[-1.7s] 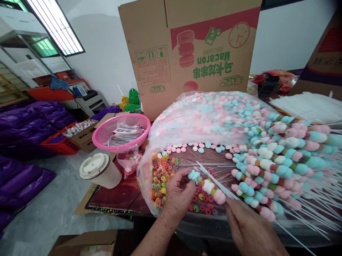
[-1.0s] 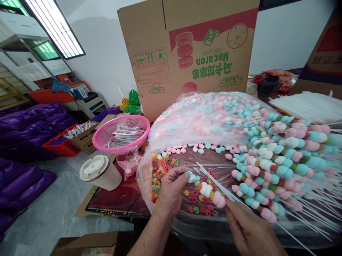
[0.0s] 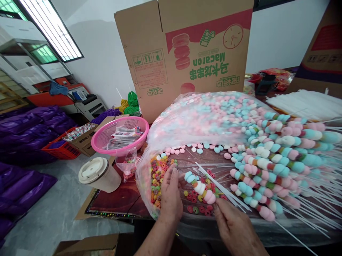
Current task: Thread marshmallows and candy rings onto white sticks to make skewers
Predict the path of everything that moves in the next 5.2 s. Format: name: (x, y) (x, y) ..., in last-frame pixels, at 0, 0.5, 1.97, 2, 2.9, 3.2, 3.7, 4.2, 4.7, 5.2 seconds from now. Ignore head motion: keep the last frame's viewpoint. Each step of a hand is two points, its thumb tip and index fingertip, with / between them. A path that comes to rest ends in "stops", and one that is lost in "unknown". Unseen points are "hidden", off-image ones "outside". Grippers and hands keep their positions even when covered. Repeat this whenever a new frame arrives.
white skewer stick: hidden hidden (203, 171) (202, 170) (184, 158) (196, 171) (192, 181) (195, 183) (202, 188) (207, 191)
pink marshmallow pair: hidden hidden hidden hidden (176, 164) (181, 173) (180, 174) (184, 178) (187, 181) (205, 190)
left hand: (178, 170)/(181, 166) (184, 167)/(192, 174) (178, 156)/(181, 158) (178, 154)/(181, 155) (176, 165)/(176, 162) (181, 173)/(182, 169) (184, 175)/(182, 170) (185, 180)/(187, 175) (187, 185)/(190, 178) (181, 182)/(181, 167)
right hand: (214, 206)/(208, 208) (212, 206)/(206, 211) (211, 174)/(210, 181) (210, 172)/(210, 180) (179, 162)/(181, 167) (181, 167)/(184, 169) (205, 193)/(192, 178) (210, 198)/(195, 180) (217, 199)/(204, 190) (209, 195)/(205, 200)

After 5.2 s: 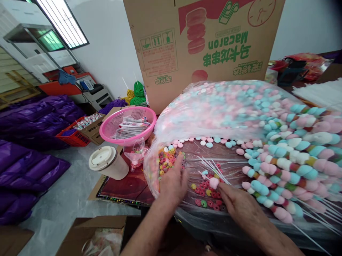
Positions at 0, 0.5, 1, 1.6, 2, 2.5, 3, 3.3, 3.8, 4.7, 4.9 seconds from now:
white skewer stick: (217, 185) (200, 186) (203, 187) (203, 180) (206, 160) (206, 140) (215, 163) (222, 169) (223, 169) (220, 184) (221, 184)
pink marshmallow pair: (214, 183) (199, 186) (201, 186) (201, 179) (205, 159) (206, 139) (214, 159) (220, 165) (222, 165) (220, 184) (221, 184)
yellow candy ring: hidden (178, 170) (196, 182) (195, 176) (201, 155) (203, 136) (211, 154) (217, 159) (219, 159) (213, 180) (214, 179)
blue and white marshmallow pair: hidden hidden hidden hidden hidden hidden (204, 171) (209, 177) (212, 174) (200, 169) (202, 169)
left hand: (191, 174)/(191, 160) (182, 169)/(179, 169) (192, 178)/(194, 178) (189, 168)/(187, 168) (189, 157)/(192, 150) (182, 146)/(182, 145) (210, 170)/(208, 170) (212, 179)/(211, 175) (220, 180)/(218, 169) (202, 171)/(201, 164) (203, 172)/(203, 165)
right hand: (219, 189)/(214, 193) (211, 194)/(204, 196) (214, 194)/(206, 195) (213, 190)/(203, 187) (208, 165)/(203, 167) (208, 146)/(206, 142) (209, 168)/(204, 167) (215, 172)/(208, 173) (217, 172)/(209, 169) (237, 199)/(222, 194) (240, 201)/(225, 194)

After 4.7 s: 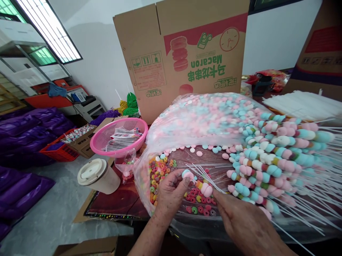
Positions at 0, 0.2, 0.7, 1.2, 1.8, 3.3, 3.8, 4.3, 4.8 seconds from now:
white skewer stick: (207, 190) (208, 189) (201, 188) (195, 193) (191, 190) (206, 186) (204, 189) (199, 191) (204, 187)
pink marshmallow pair: (207, 190) (208, 189) (201, 188) (195, 193) (191, 190) (208, 188) (206, 191) (200, 193) (206, 188)
yellow candy ring: (201, 186) (202, 185) (195, 183) (189, 189) (187, 187) hidden hidden hidden hidden
blue and white marshmallow pair: (188, 176) (189, 176) (189, 175) (181, 182) (184, 182) (199, 179) (197, 182) (192, 185) (198, 180)
left hand: (189, 178)/(189, 171) (190, 179)/(190, 172) (189, 184)/(192, 174) (179, 170)/(183, 174) (182, 174)/(185, 178) (178, 176)/(179, 176) (178, 175)/(180, 174) (183, 184)/(187, 179) (177, 171)/(180, 172)
right hand: (221, 203)/(210, 199) (225, 204)/(212, 199) (212, 201)/(203, 199) (208, 204)/(200, 203) (201, 202)/(192, 200) (213, 193)/(213, 204) (212, 196)/(209, 204) (210, 202)/(203, 204) (211, 194)/(206, 200)

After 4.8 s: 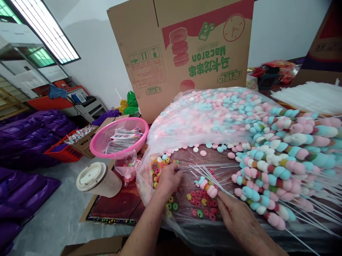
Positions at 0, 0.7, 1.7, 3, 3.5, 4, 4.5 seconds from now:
white skewer stick: (211, 190) (207, 182) hidden (212, 159) (218, 193) (216, 198) (213, 199)
pink marshmallow pair: (212, 191) (209, 183) hidden (212, 159) (222, 196) (220, 201) (218, 203)
blue and white marshmallow pair: (203, 183) (200, 177) hidden hidden (209, 185) (207, 190) (206, 192)
pink marshmallow pair: hidden hidden hidden (203, 170) (190, 178) stops
left hand: (181, 173)/(184, 173) (195, 171)/(192, 168) (314, 215)/(323, 193) (203, 169)/(202, 166) (196, 180)/(192, 173) (194, 183)/(190, 175) (192, 182)/(191, 176)
right hand: (218, 198)/(213, 204) (219, 193)/(211, 195) unknown

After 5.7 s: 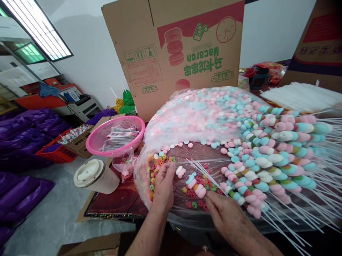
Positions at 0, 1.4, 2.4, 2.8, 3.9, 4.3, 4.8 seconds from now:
white skewer stick: (197, 187) (203, 191) hidden hidden hidden hidden hidden
pink marshmallow pair: (200, 191) (207, 195) hidden hidden hidden hidden hidden
blue and white marshmallow pair: (191, 182) (198, 186) hidden hidden hidden hidden hidden
white skewer stick: hidden hidden hidden hidden (206, 180) (215, 194) (206, 192)
pink marshmallow pair: hidden hidden hidden hidden (189, 165) (198, 179) (185, 177)
left hand: (176, 168)/(180, 167) (197, 167)/(199, 175) (163, 152)/(163, 151) (163, 156)/(163, 155) (191, 160)/(191, 161) (201, 180)/(199, 170) (190, 184)/(187, 174)
right hand: (207, 198)/(204, 210) (218, 204)/(209, 208) (203, 165)/(200, 166) (202, 169)/(202, 171) (189, 163)/(191, 166) (199, 173)/(199, 174) (194, 180)/(185, 175)

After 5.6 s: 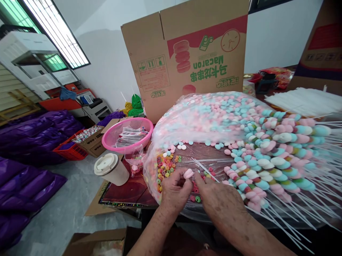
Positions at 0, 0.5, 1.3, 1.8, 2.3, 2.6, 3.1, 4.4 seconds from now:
white skewer stick: (196, 179) (201, 184) (201, 184) (200, 181) (202, 175) (194, 176) (182, 144) (203, 160)
pink marshmallow pair: (188, 174) (190, 175) (200, 183) (199, 180) (201, 175) (193, 176) (181, 143) (202, 157)
green candy ring: hidden hidden hidden (187, 172) (196, 172) (189, 173) hidden (201, 152)
left hand: (192, 178)/(192, 173) (192, 177)/(192, 172) (176, 169)/(178, 170) (189, 174)/(192, 173) (178, 160)/(180, 162) (183, 170)/(185, 168) (166, 155)/(167, 154) (191, 172)/(191, 165)
right hand: (205, 187)/(194, 175) (221, 196)/(211, 195) (208, 189)/(206, 196) (208, 187)/(204, 190) (206, 179)/(202, 184) (201, 182)/(197, 186) (180, 146)/(181, 146) (195, 161)/(194, 166)

